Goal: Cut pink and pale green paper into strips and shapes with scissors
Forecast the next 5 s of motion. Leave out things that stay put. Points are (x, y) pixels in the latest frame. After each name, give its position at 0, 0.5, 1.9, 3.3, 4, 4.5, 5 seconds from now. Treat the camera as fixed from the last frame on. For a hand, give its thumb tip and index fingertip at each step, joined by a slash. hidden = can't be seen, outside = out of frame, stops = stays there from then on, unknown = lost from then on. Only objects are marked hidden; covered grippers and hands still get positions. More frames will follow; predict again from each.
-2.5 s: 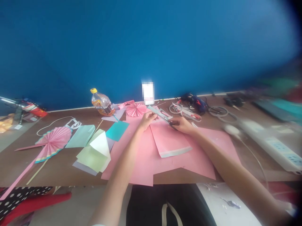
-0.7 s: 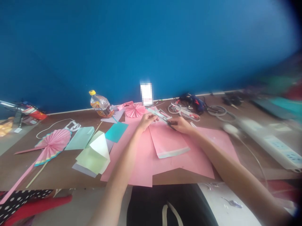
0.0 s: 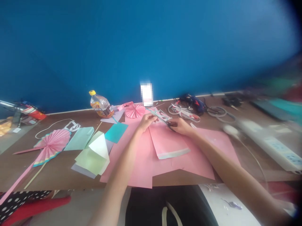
black-handled scissors: (169, 124) (169, 124) (169, 124) (190, 104) (173, 114) (177, 110) (174, 117)
left hand: (157, 117)/(158, 119) (158, 117)/(158, 119) (158, 118)/(159, 119) (155, 115)/(156, 117) (154, 114)/(155, 117) (152, 113)/(153, 115) (145, 113)/(144, 114)
right hand: (169, 127)/(166, 126) (169, 127)/(165, 126) (170, 127)/(165, 125) (185, 112)/(188, 105) (175, 119)/(173, 113) (178, 117)/(180, 109) (178, 119)/(177, 113)

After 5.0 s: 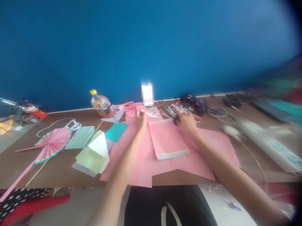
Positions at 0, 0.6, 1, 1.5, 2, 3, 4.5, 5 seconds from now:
pink paper sheet with pale green border: (168, 139) (168, 139) (168, 141) (170, 143) (171, 143) (163, 136) (156, 135) (157, 137)
left hand: (145, 113)/(144, 114) (146, 117)/(146, 115) (151, 124)/(150, 124) (154, 122)/(154, 120) (154, 123)/(154, 122) (147, 119)/(147, 121) (143, 118)/(144, 119) (147, 118)/(147, 120)
right hand: (178, 119)/(177, 114) (180, 119)/(178, 117) (181, 121)/(177, 117) (170, 118)/(168, 114) (169, 122)/(164, 121) (181, 107)/(177, 104) (173, 114)/(173, 118) (164, 117)/(162, 118)

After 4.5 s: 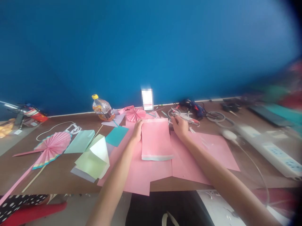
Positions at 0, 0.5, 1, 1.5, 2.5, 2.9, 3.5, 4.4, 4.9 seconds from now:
left hand: (143, 122)/(144, 123) (147, 122)/(147, 124) (150, 124)/(152, 123) (152, 124)/(154, 123) (153, 124)/(155, 125) (152, 125)/(155, 125) (152, 125)/(155, 125) (149, 122)/(151, 125) (148, 122)/(149, 126)
right hand: (173, 118)/(172, 122) (164, 121)/(162, 122) (154, 123)/(152, 123) (155, 124)/(152, 123) (155, 123)/(153, 122) stops

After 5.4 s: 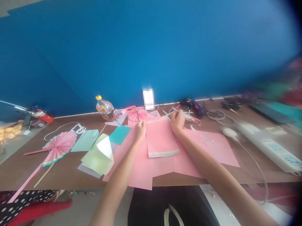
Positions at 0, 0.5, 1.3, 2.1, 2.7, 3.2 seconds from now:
pink paper sheet with pale green border: (161, 138) (161, 139) (160, 135) (161, 138) (163, 143) (164, 144)
white tape backing strip: (164, 117) (192, 114) hidden hidden hidden hidden
left hand: (145, 121)/(144, 127) (144, 121)/(143, 127) (143, 119)/(144, 125) (135, 121)/(137, 120) (148, 121)/(147, 121) (146, 122)/(147, 123)
right hand: (175, 114)/(174, 113) (195, 110)/(193, 112) (167, 120)/(167, 111) (169, 123)/(165, 117) (167, 118)/(165, 117) (161, 119)/(157, 121)

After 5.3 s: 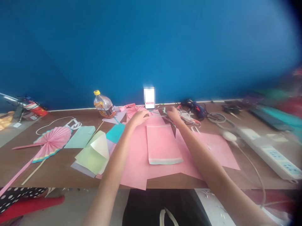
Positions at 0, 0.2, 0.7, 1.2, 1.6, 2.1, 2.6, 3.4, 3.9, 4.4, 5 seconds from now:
pale green paper strip: (155, 115) (154, 113) (154, 114) (155, 115) (155, 117) (158, 121) (159, 124) stops
left hand: (149, 117)/(149, 118) (149, 116)/(149, 117) (152, 114)/(149, 118) (152, 114)/(149, 117) (149, 118)/(147, 120) (148, 123)/(146, 124) (148, 126)/(146, 127) stops

